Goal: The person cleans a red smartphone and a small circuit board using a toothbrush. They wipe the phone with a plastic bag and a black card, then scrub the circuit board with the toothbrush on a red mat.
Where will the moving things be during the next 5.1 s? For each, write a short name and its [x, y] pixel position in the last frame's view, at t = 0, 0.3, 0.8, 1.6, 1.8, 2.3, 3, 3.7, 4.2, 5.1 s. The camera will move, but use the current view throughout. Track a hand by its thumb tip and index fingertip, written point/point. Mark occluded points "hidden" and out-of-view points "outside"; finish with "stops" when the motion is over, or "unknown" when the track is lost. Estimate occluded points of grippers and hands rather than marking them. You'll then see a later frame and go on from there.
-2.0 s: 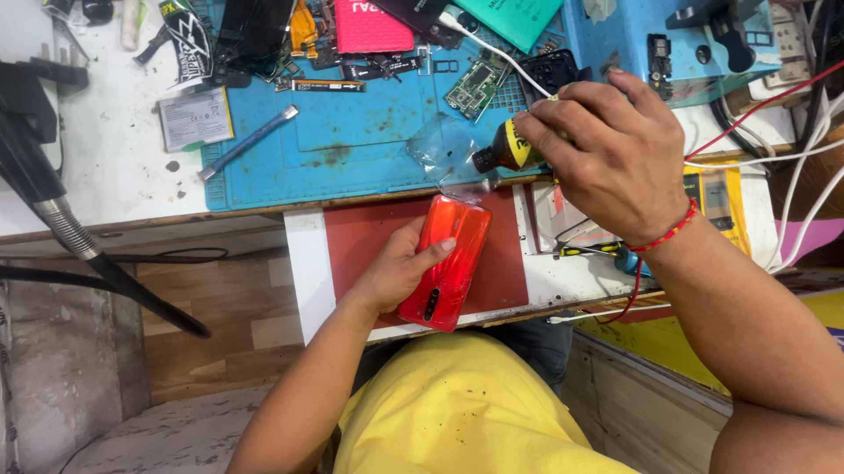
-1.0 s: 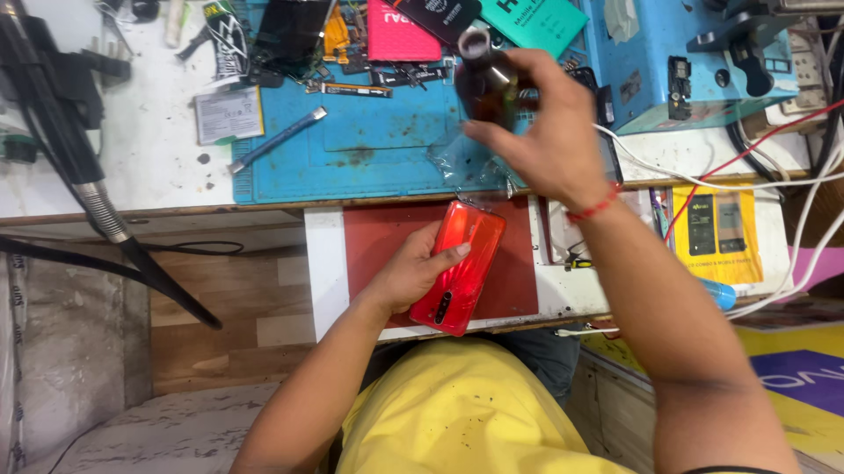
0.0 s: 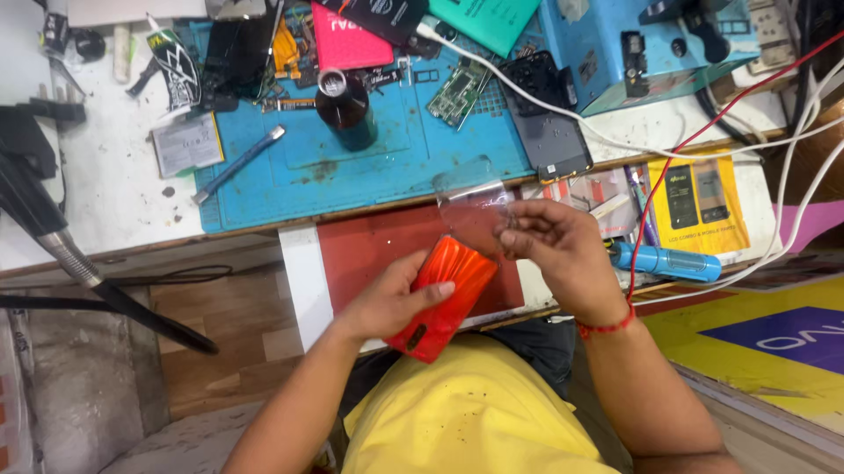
red smartphone: [442, 298] [453, 323] [440, 351] [441, 363] [441, 366] [447, 376] [446, 376] [441, 386] stops
clear plastic bag: [475, 204] [466, 214] [481, 246] [484, 275] [494, 278] [494, 298] [502, 280] [510, 300] [499, 290] [505, 304]
left hand: [453, 284]/[460, 268] [459, 311]/[466, 293] [453, 341]/[443, 335] [457, 354]/[444, 345] [458, 358]/[446, 346] [464, 367]/[458, 347] [460, 371]/[455, 345] [463, 376]/[457, 352] [460, 383]/[451, 362] [460, 388]/[446, 371]
right hand: [509, 232]/[504, 209] [514, 254]/[514, 224] [485, 296]/[497, 276] [474, 305]/[468, 302] [477, 313]/[473, 310] [474, 313]/[470, 307] [489, 328]/[480, 320] [481, 332]/[478, 328] [483, 332]/[482, 333] [486, 341]/[475, 329]

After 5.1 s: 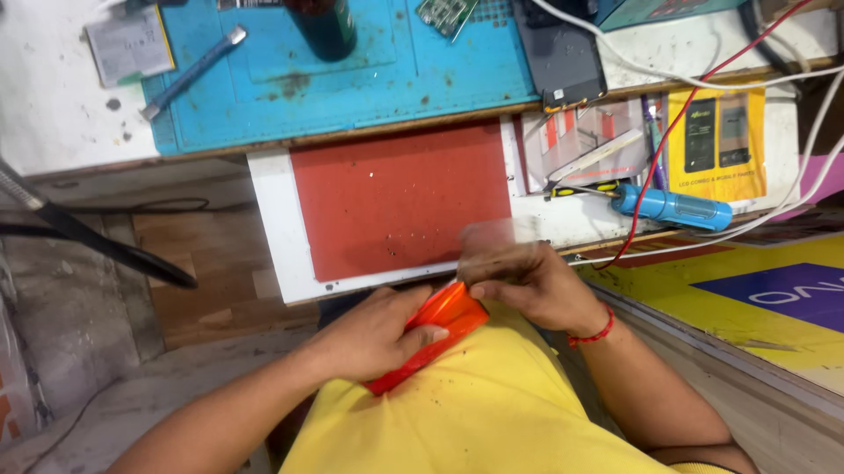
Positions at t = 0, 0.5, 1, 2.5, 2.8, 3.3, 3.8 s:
red smartphone: [426, 334] [434, 336] [433, 342] [452, 130] [446, 136] [433, 35] [456, 15]
clear plastic bag: [501, 250] [510, 248] [498, 259] [551, 35] [566, 31] outside outside
left hand: [446, 335]/[433, 317] [449, 338]/[435, 317] [450, 343]/[442, 319] [463, 131]/[452, 95] [452, 123]/[451, 97] [436, 5]/outside [492, 28]/outside
right hand: [478, 288]/[467, 275] [483, 292]/[480, 287] [485, 291]/[476, 279] [515, 106]/[510, 94] [533, 107]/[523, 77] outside [519, 16]/outside

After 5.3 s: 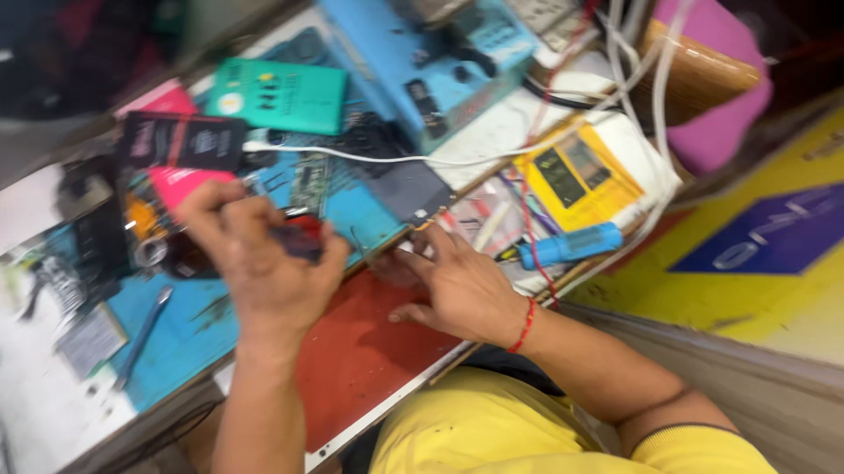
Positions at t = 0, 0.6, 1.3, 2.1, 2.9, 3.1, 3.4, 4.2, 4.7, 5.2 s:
red smartphone: [298, 237] [288, 233] [288, 235] [278, 232] [276, 232] [276, 229] [283, 226] [290, 227] [279, 242] [323, 239]
clear plastic bag: [400, 267] [383, 311] stops
black card with gold lettering: hidden hidden hidden hidden [347, 196] [315, 187] [344, 148] [341, 183] [322, 213] [370, 140]
left hand: [331, 224]/[271, 212] [323, 223]/[266, 212] [322, 225]/[265, 212] [311, 225]/[255, 209] [302, 229]/[246, 206] [301, 230]/[248, 198] [305, 232]/[255, 198] [314, 231]/[257, 193] [324, 229]/[238, 213] [340, 259]/[322, 236]
right hand: [399, 320]/[399, 253] [614, 11]/outside [623, 27]/[627, 3] unknown

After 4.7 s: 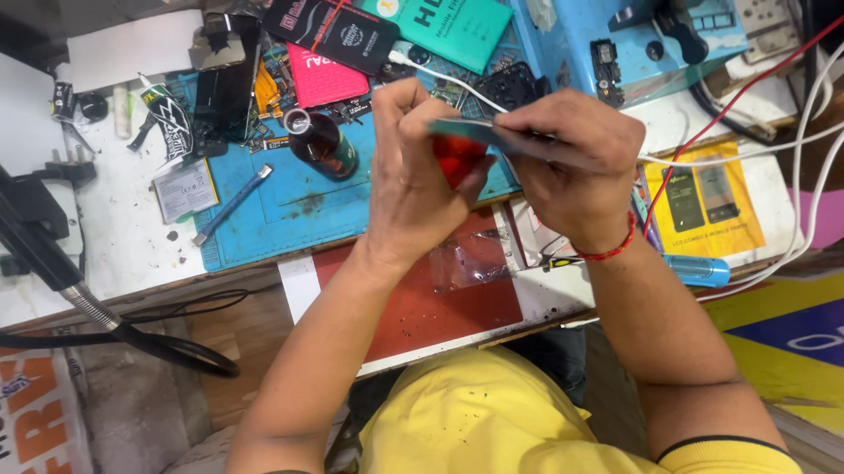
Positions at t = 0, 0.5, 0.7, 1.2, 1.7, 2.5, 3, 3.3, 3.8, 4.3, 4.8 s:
red smartphone: [455, 155] [473, 172] [461, 198] [455, 191] [459, 195] [456, 201] [470, 220] [470, 224] [466, 226] [460, 189] [459, 185]
black card with gold lettering: [517, 142] [587, 91] [606, 123] [586, 164] [599, 143] [607, 104] [607, 121] [590, 124] [549, 145] [605, 145] [585, 160]
left hand: [488, 162]/[451, 109] [480, 198]/[473, 170] [454, 221]/[443, 189] [437, 214]/[440, 179] [433, 201]/[442, 178] [451, 226]/[445, 191] [456, 251]/[456, 215] [455, 255]/[455, 216] [454, 262]/[450, 222] [440, 192]/[436, 183] [456, 196]/[432, 182]
right hand: [504, 130]/[512, 118] [524, 149]/[531, 138] [513, 179]/[520, 170] [501, 175]/[515, 163] [506, 176]/[517, 166] [509, 176]/[522, 156] [506, 184]/[517, 166] [497, 190]/[509, 170] [494, 194]/[500, 175] [518, 175]/[525, 162] [521, 175]/[524, 167]

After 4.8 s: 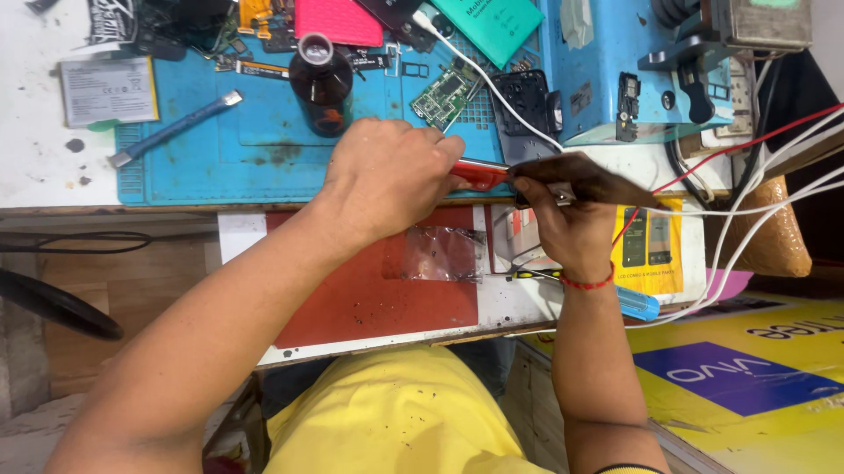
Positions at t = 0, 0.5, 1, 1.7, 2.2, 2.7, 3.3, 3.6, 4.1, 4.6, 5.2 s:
red smartphone: [464, 174] [459, 202] [429, 246] [432, 249] [432, 251] [430, 249] [430, 244] [430, 243] [424, 259] [419, 258] [414, 255]
black card with gold lettering: [587, 180] [595, 214] [535, 227] [519, 263] [503, 269] [495, 267] [479, 265] [470, 268] [536, 204] [537, 208] [536, 216]
left hand: [459, 184]/[436, 164] [438, 218]/[424, 211] [429, 260]/[409, 240] [422, 256]/[407, 247] [417, 254]/[403, 248] [414, 251]/[403, 246] [407, 249]/[401, 246] [408, 254]/[400, 248] [438, 269]/[411, 244] [429, 268]/[401, 249] [441, 268]/[406, 240]
right hand: [521, 180]/[528, 173] [517, 202]/[530, 199] [475, 240]/[479, 232] [481, 243]/[480, 240] [473, 250]/[476, 236] [473, 244]/[474, 233] [466, 248]/[469, 231] [466, 244]/[466, 229] [473, 235]/[479, 228] [478, 257]/[479, 246] [468, 251]/[472, 238]

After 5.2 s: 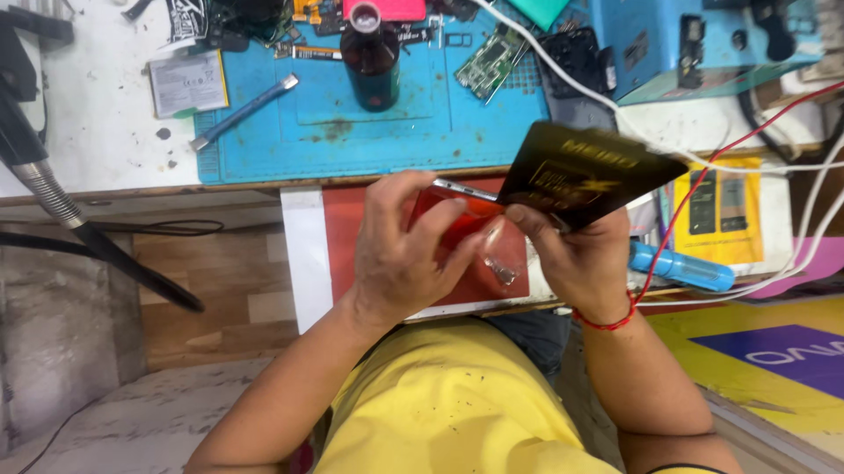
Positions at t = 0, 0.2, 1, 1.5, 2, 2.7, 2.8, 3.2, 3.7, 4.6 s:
red smartphone: [455, 215] [453, 211] [461, 214] [451, 205] [444, 205] [434, 212] [434, 220] [432, 220] [433, 210] [452, 209]
clear plastic bag: [498, 254] [498, 254] [498, 254] [498, 254] [498, 254] [498, 254] [498, 254] [495, 232] [622, 193] [598, 168]
black card with gold lettering: [587, 174] [589, 172] [527, 193] [483, 156] [535, 151] [581, 233] stops
left hand: [483, 229]/[446, 199] [491, 227]/[471, 193] [462, 211]/[446, 184] [451, 190]/[426, 168] [454, 189]/[420, 171] [445, 211]/[407, 199] [451, 214]/[418, 201] [468, 221]/[427, 201] [454, 211]/[431, 178] [467, 216]/[463, 205]
right hand: [512, 212]/[516, 198] [514, 211]/[519, 192] [484, 209]/[491, 176] [481, 195]/[492, 159] [535, 228]/[553, 189] [586, 275]/[632, 236] [526, 279]/[557, 237] [513, 268]/[519, 233] [585, 239]/[601, 220] [540, 196]/[551, 193]

